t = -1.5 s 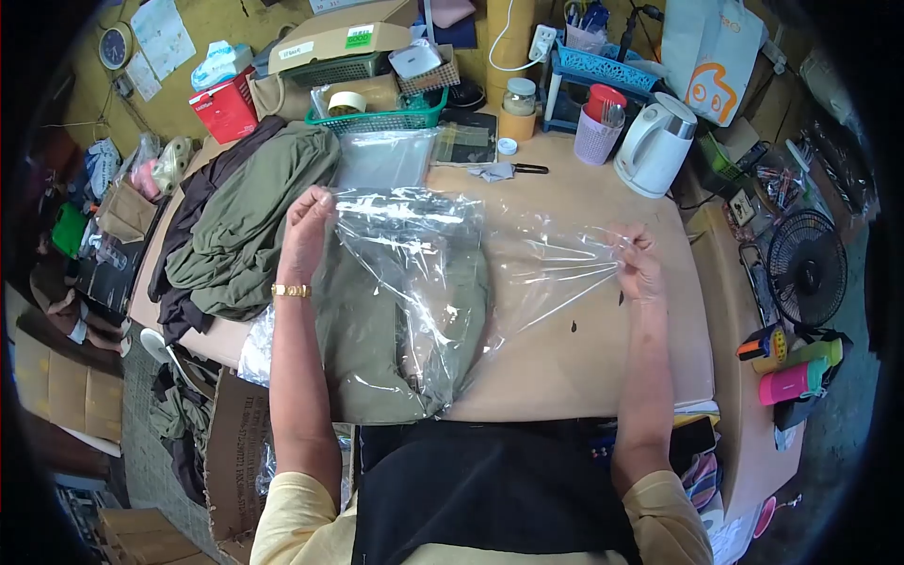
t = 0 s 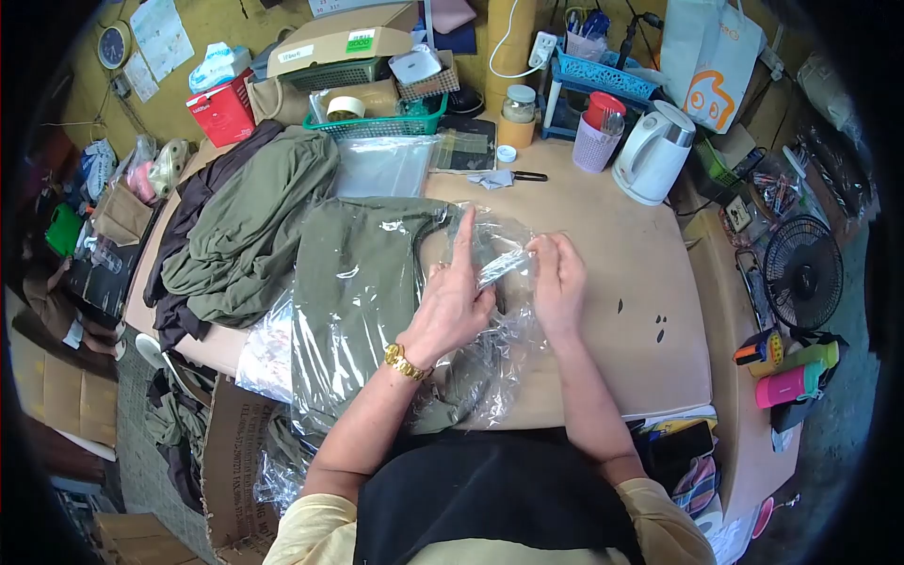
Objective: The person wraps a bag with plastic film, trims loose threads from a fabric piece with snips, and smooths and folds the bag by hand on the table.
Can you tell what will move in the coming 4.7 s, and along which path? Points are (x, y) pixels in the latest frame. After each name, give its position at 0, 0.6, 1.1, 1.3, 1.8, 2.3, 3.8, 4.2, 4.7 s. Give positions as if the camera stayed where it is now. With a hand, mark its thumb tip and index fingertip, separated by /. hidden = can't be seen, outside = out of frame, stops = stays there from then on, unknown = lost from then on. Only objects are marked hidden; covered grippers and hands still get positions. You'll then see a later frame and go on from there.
clear plastic packaging bag: (417, 314) (414, 317) (412, 315) (415, 315) (413, 315) (443, 305) (437, 304) (452, 301) (452, 302)
left hand: (484, 292)/(461, 205) (475, 300)/(491, 283) (490, 297)/(487, 292) (498, 311)/(493, 308) (490, 306)/(487, 302) (406, 242)/(394, 236) (302, 192)/(299, 208) (314, 198)/(297, 214) (325, 203)/(311, 210)
right hand: (530, 245)/(528, 241) (494, 256)/(499, 254) (507, 272)/(506, 261) (520, 255)/(526, 245) (525, 295)/(522, 292) (605, 233)/(601, 227) (594, 327)/(601, 322) (608, 287)/(620, 280) (614, 250)/(618, 254)

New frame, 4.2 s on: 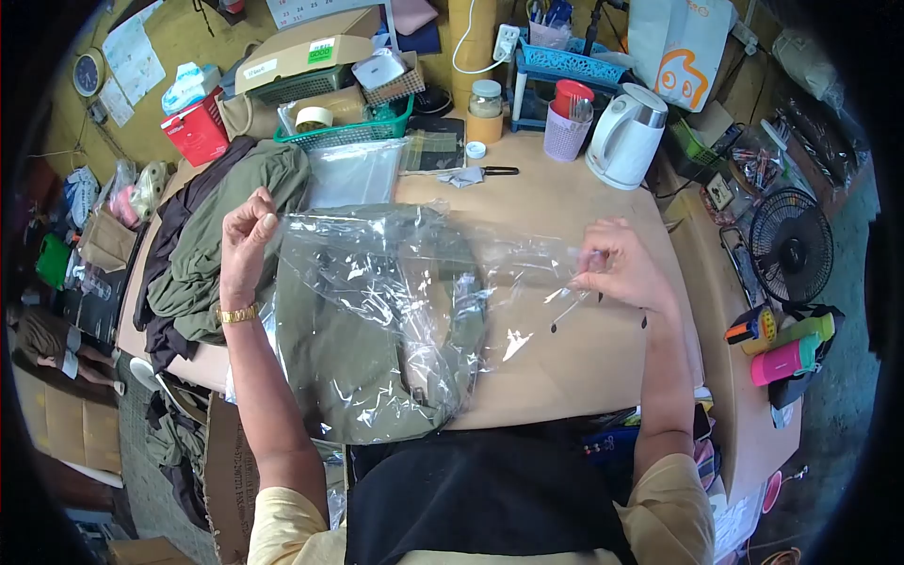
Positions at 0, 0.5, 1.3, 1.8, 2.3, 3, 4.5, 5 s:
clear plastic packaging bag: (417, 304) (418, 304) (378, 312) (372, 312) (420, 310) (412, 302) (386, 327) (392, 323)
left hand: (276, 214)/(263, 230) (288, 218)/(276, 225) (499, 288)/(480, 290) (486, 273)/(491, 207) (334, 289)/(309, 277) (269, 182)/(281, 179) (468, 287)/(475, 280) (472, 327)/(478, 320)
right hand: (579, 278)/(591, 269) (583, 239)/(588, 242) (511, 282)/(524, 229) (496, 300)/(500, 230) (602, 309)/(609, 290) (616, 224)/(611, 216) (475, 242)/(467, 259) (509, 237)/(519, 227)

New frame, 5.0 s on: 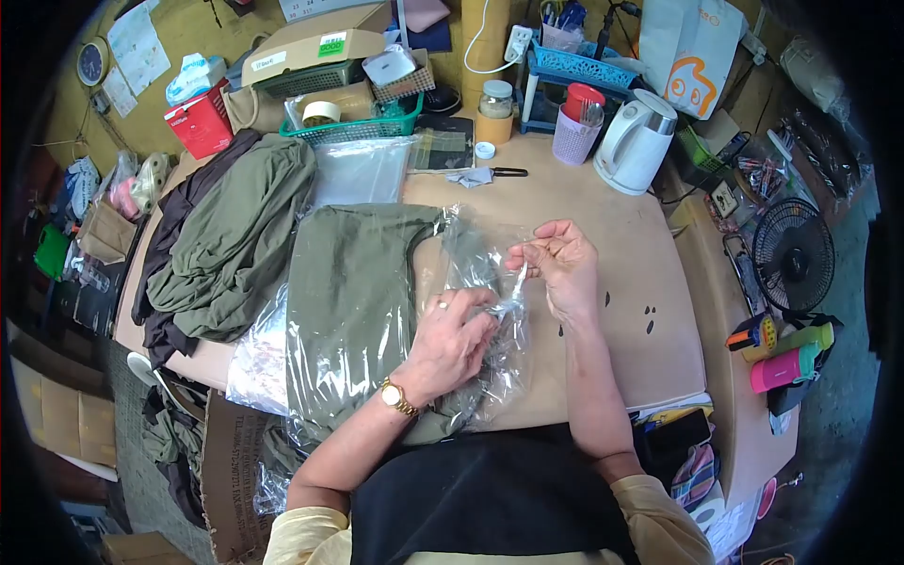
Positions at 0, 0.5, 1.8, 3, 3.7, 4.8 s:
olive green shoulder bag: (363, 315) (363, 315) (363, 315) (363, 315) (363, 315) (388, 303)
clear plastic packaging bag: (403, 325) (392, 324) (392, 327) (397, 327) (399, 329) (434, 304)
left hand: (483, 330)/(491, 323) (480, 322)/(476, 318) (494, 308)/(488, 294) (487, 313)/(488, 302) (495, 320)/(490, 293) (425, 362)/(404, 322)
right hand: (523, 241)/(533, 230) (505, 286)/(509, 273) (484, 284)/(493, 294) (506, 295)/(506, 287) (507, 312)/(509, 319) (532, 312)/(548, 299)

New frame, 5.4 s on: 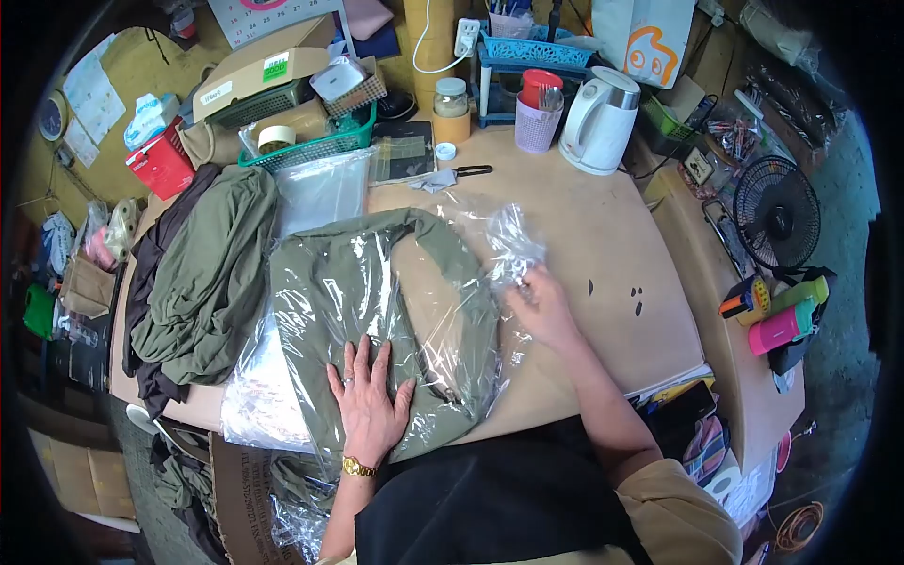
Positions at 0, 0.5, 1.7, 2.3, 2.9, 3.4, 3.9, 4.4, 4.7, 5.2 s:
clear plastic packaging bag: (407, 318) (418, 326) (408, 319) (415, 316) (422, 313) (416, 312) (413, 309) (411, 312) (421, 303) (424, 308)
right hand: (511, 283)/(510, 271) (583, 314)/(572, 291) (506, 232)/(512, 237) (609, 141)/(613, 138) (590, 238)/(597, 232) (510, 212)/(526, 200) (547, 179)/(547, 172) (523, 204)/(524, 185) (572, 181)/(571, 171) (597, 231)/(602, 221)

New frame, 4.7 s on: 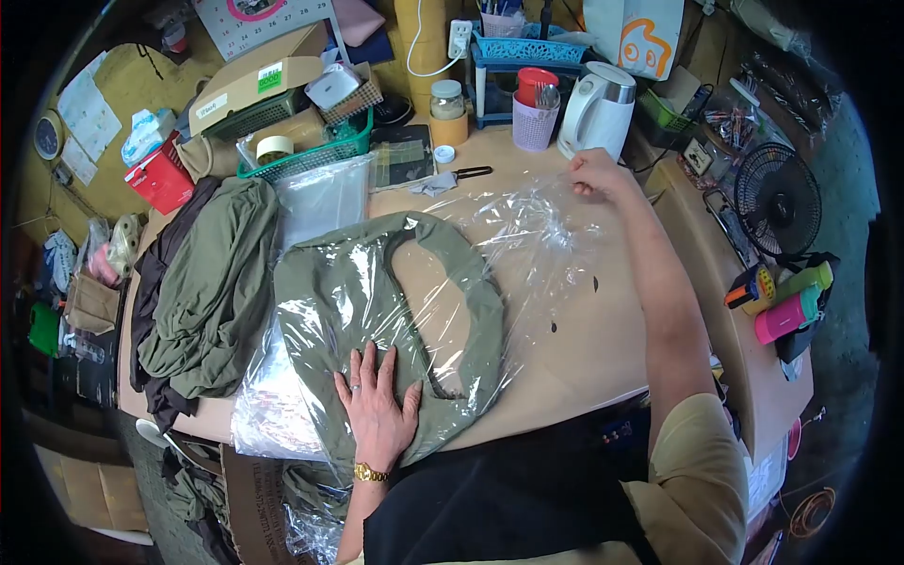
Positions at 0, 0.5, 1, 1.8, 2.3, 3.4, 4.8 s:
olive green shoulder bag: (367, 331) (374, 330) (381, 330) (520, 312) (518, 319) (502, 304) (499, 313)
clear plastic packaging bag: (427, 308) (430, 313) (434, 319) (555, 254) (442, 339) (430, 334) (430, 330)
right hand: (572, 179)/(571, 169) (600, 228)/(604, 217) (570, 256)/(571, 216) (696, 222)/(677, 197) (547, 284)/(545, 246) (471, 224)/(475, 196) (536, 194)/(551, 193)

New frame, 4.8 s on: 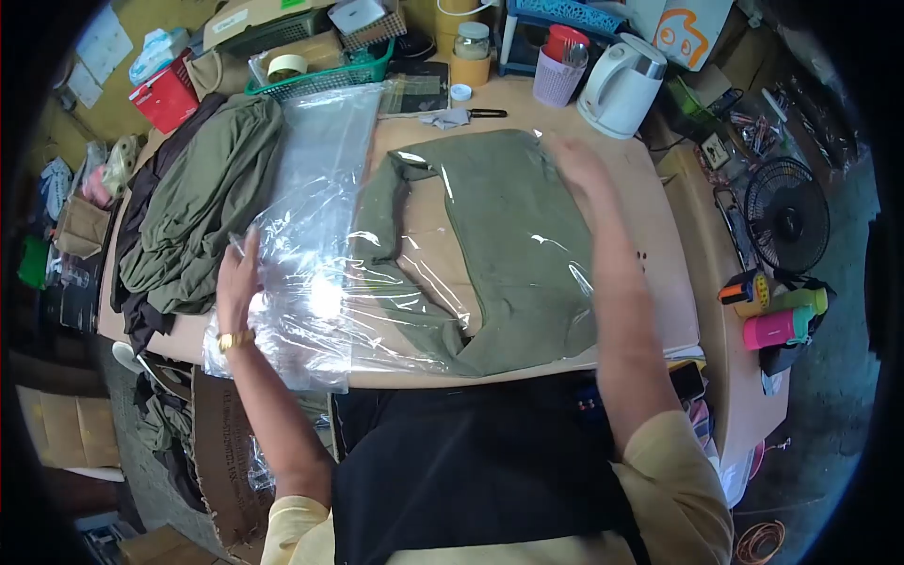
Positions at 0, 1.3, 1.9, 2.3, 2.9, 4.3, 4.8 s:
olive green shoulder bag: (494, 251) (480, 254) (304, 326) (269, 423) (269, 408) stops
clear plastic packaging bag: (421, 257) (405, 289) (279, 371) (269, 452) (264, 441) stops
olive bag with dark brown lining out: (202, 202) (202, 202) (202, 202) (202, 202) (202, 202) (319, 236) (356, 255)
left hand: (254, 231)/(253, 249) (281, 304)/(243, 282) (260, 458)/(255, 445) (298, 524)/(290, 519) (164, 242)/(157, 232) (397, 321)/(371, 266) (427, 353)/(420, 296)
right hand: (549, 143)/(564, 147) (545, 258)/(562, 235) (323, 328)/(301, 323) (253, 407)/(241, 407) (416, 164)/(407, 151) (432, 170)/(445, 167) (476, 199)/(477, 173)

